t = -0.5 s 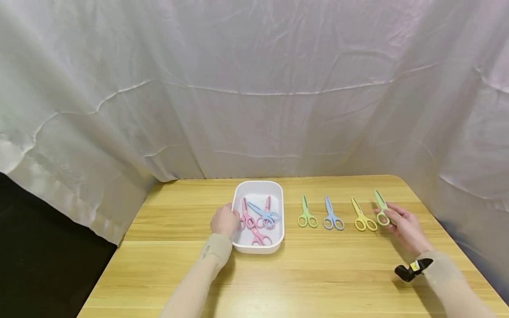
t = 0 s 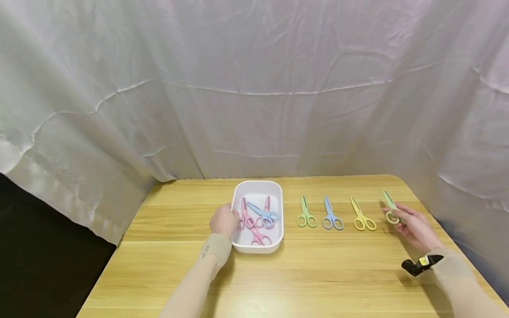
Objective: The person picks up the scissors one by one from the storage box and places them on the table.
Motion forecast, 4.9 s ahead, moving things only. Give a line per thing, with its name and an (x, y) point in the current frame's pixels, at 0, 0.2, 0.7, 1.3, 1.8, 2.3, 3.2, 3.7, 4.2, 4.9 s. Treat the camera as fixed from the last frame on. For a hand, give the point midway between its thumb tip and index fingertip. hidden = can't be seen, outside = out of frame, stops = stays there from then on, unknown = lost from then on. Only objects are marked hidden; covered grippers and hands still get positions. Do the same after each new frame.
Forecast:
right hand: (393, 207) (394, 208) (385, 212) (386, 213) (386, 213) (389, 214) (390, 219) stops

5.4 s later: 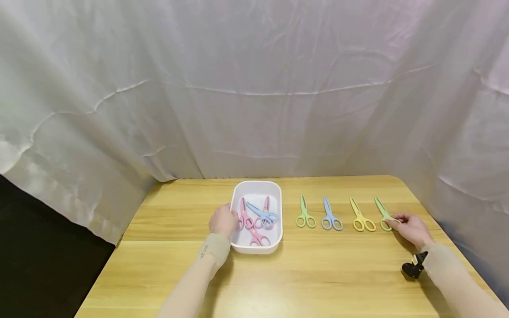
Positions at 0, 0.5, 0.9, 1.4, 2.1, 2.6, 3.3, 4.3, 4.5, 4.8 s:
right hand: (390, 219) (390, 219) (394, 217) (386, 205) (330, 193) (288, 199) (264, 213) (262, 225) stops

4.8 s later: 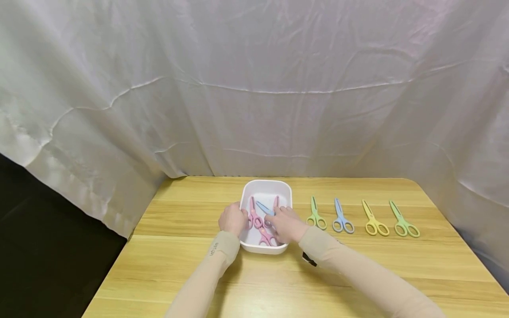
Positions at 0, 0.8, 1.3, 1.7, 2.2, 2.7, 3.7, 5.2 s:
light blue scissors: (268, 211) (268, 212) (266, 211) (266, 212) (263, 214) (265, 219) (268, 222) (284, 210)
right hand: (272, 229) (272, 227) (272, 226) (273, 225) (275, 231) (268, 217) (271, 227) (284, 209)

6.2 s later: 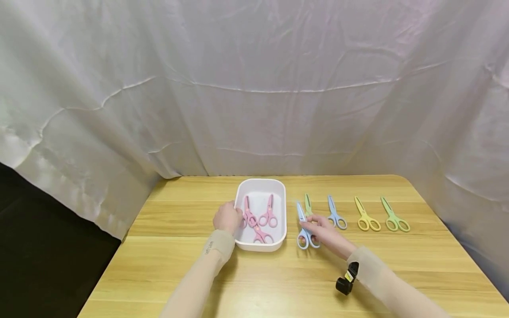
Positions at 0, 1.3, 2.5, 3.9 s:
light blue scissors: (305, 227) (314, 247) (319, 255) (315, 257)
right hand: (302, 226) (313, 244) (320, 251) (320, 259)

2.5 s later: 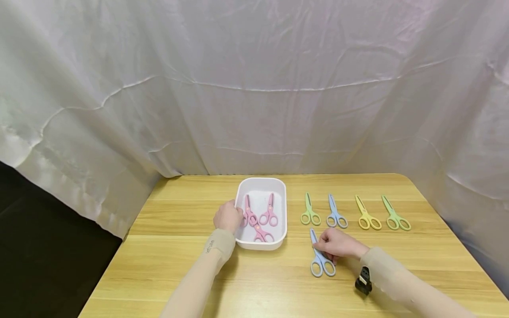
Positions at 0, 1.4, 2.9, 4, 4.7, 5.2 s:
light blue scissors: (319, 254) (315, 256) (314, 257) (313, 264) stops
right hand: (320, 250) (320, 258) (320, 259) (308, 233) (263, 215) (252, 215)

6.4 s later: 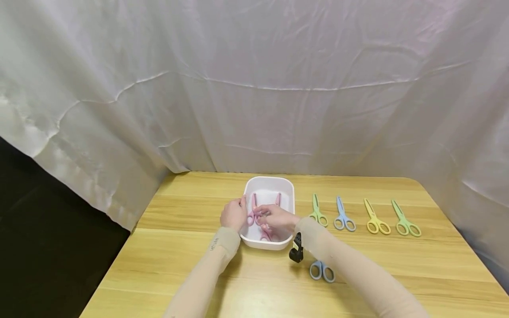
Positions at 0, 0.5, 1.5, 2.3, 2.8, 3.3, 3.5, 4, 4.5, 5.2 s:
pink scissors: (254, 210) (254, 211) (252, 217) (250, 218) (247, 221) (242, 221) (242, 223) stops
left hand: (247, 201) (247, 200) (247, 200) (249, 203) (244, 201) (240, 210) stops
right hand: (256, 218) (256, 219) (254, 217) (251, 217) (247, 219) (244, 215) (242, 215) (241, 219) (239, 223) (239, 225)

